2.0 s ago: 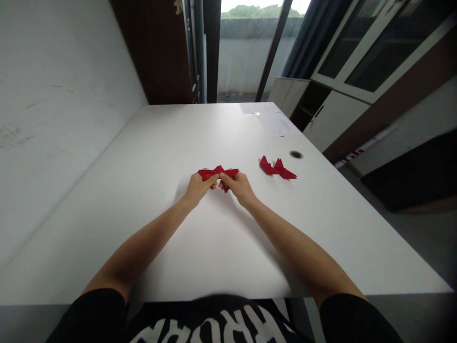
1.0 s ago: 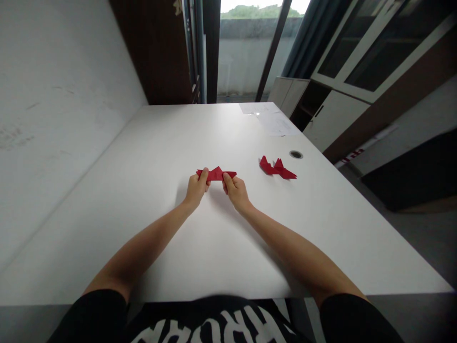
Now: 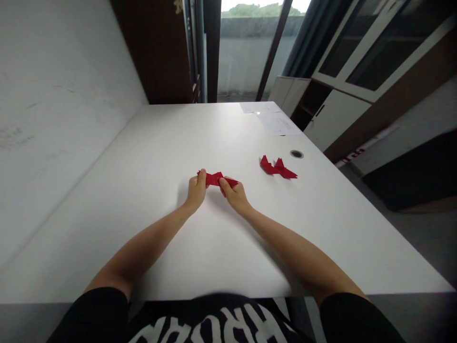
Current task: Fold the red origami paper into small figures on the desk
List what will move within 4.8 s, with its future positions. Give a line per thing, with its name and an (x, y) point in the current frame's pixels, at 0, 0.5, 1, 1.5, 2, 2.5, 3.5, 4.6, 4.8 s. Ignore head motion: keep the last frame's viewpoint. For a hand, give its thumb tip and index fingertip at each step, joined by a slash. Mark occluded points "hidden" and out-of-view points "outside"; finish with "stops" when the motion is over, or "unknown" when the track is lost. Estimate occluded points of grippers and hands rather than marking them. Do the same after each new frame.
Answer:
red origami paper boat: (216, 179) (218, 178) (216, 177) (217, 177) (216, 178) (262, 164) stops
left hand: (204, 169)/(207, 187) (209, 171)/(207, 188) (204, 169)/(205, 186) (207, 170)/(204, 180) (204, 171)/(203, 181) (206, 180)/(206, 184) (204, 195)/(202, 176) stops
right hand: (222, 177)/(223, 192) (230, 173)/(229, 190) (227, 175)/(230, 191) (225, 176)/(228, 188) (225, 178)/(227, 184) (263, 170)/(265, 176) (228, 195)/(230, 177) unknown

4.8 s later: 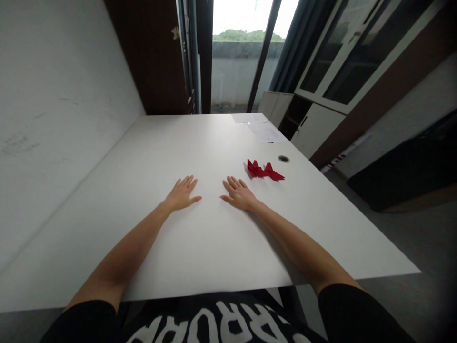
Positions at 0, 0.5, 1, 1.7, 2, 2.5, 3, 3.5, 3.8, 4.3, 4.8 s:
red origami paper boat: (272, 172) (272, 172) (271, 171) (198, 180) (200, 182) (205, 184) (204, 184) (200, 188) stops
left hand: (200, 197)/(198, 180) (199, 196)/(198, 181) (201, 189)/(204, 188) (198, 178)/(200, 177) (198, 182)/(202, 177) (203, 185)/(207, 181) (203, 185)/(205, 181) (203, 188)/(204, 178) (200, 187)/(200, 176) (204, 188)/(202, 172) (195, 180)/(198, 179)
right hand: (222, 197)/(224, 181) (228, 189)/(226, 182) (272, 170)/(272, 172) (204, 188)/(201, 187) (206, 185)/(204, 181) (207, 183)/(207, 186) (212, 174)/(212, 179) (212, 175)/(218, 178) (204, 186)/(201, 186) (206, 184)/(203, 179) (207, 186)/(205, 189)

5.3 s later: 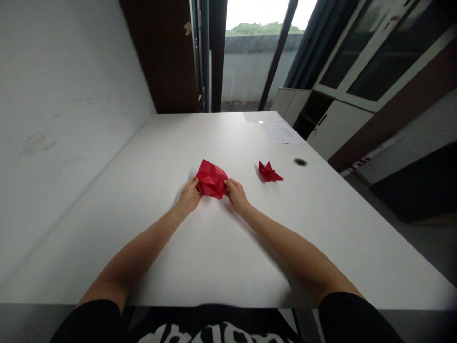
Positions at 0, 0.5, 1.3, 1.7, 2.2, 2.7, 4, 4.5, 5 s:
red origami paper boat: (211, 180) (208, 183) (206, 178) (206, 182) (204, 179) (202, 179) (201, 180) (212, 184) (208, 180)
left hand: (200, 177)/(201, 177) (196, 176)/(203, 175) (200, 179)/(204, 180) (203, 182)/(203, 179) (199, 183)/(201, 179) (192, 178)/(194, 175) (190, 175)/(193, 177) (211, 186)/(208, 181) (205, 181)/(204, 186)
right hand: (223, 182)/(227, 187) (221, 183)/(223, 187) (216, 193)/(215, 188) (210, 197)/(213, 191) (217, 191)/(216, 189) (211, 199)/(211, 200) (213, 189)/(213, 186) (222, 183)/(227, 186) (222, 181)/(221, 184)

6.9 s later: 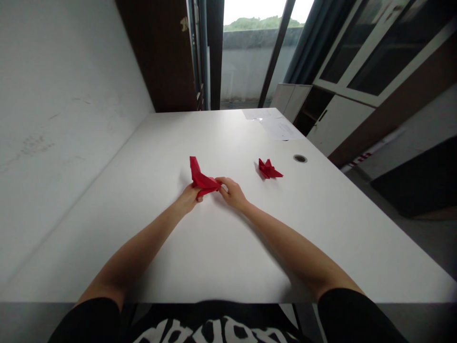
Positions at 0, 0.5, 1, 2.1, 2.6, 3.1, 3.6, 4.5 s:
red origami paper boat: (268, 170) (268, 170) (268, 170) (268, 170) (268, 170) (266, 167) (263, 166) (227, 178)
red origami paper boat: (203, 181) (207, 177) (216, 182) (184, 187) (175, 184) (161, 174) stops
left hand: (209, 186)/(207, 185) (209, 187)/(207, 185) (207, 193)/(209, 188) (197, 192)/(195, 180) (183, 187)/(181, 175) (176, 171)/(175, 165) (214, 184)/(217, 184) (224, 173)/(226, 176)
right hand: (220, 187)/(214, 181) (213, 194)/(211, 180) (233, 173)/(229, 175) (206, 173)/(204, 170) (193, 196)/(191, 185) (265, 165)/(265, 166) (261, 169)/(263, 166) (231, 177)/(228, 180)

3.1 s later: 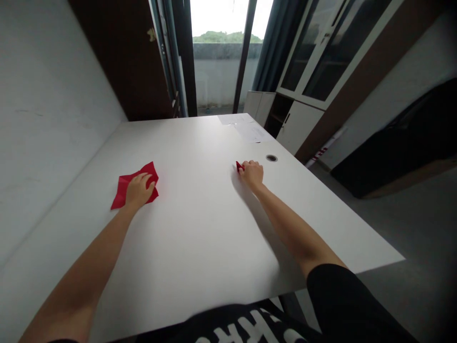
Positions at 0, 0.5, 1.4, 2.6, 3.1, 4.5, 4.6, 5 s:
red origami paper boat: (243, 170) (239, 169) (206, 184) (204, 189) (208, 182) (207, 181) (205, 181) (203, 181)
left hand: (154, 182)/(153, 176) (194, 191)/(198, 190) (203, 179)/(206, 181) (205, 184)/(208, 190) (207, 187)/(207, 189) (204, 181)/(206, 181) stops
right hand: (241, 167)/(242, 168) (239, 171)/(240, 168) (211, 183)/(208, 185) (212, 182)/(212, 185) (224, 171)/(224, 175) (210, 183)/(209, 183) (210, 184)/(207, 181) (208, 188)/(205, 189)

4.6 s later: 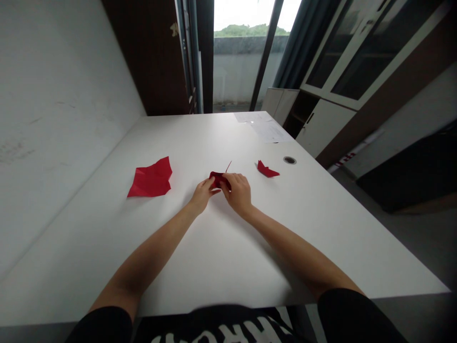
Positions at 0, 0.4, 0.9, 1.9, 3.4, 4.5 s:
red origami paper boat: (218, 179) (216, 178) (219, 171) (221, 179) (222, 175) (229, 176)
left hand: (215, 177)/(218, 180) (213, 177)/(217, 179) (213, 176)/(214, 179) (213, 180)/(215, 172) (219, 181)/(214, 179) (219, 188)/(225, 186)
right hand: (222, 182)/(220, 179) (220, 186)/(217, 187) (224, 180)/(224, 182) (232, 171)/(233, 174) (230, 173)/(232, 177) (244, 166)/(244, 173)

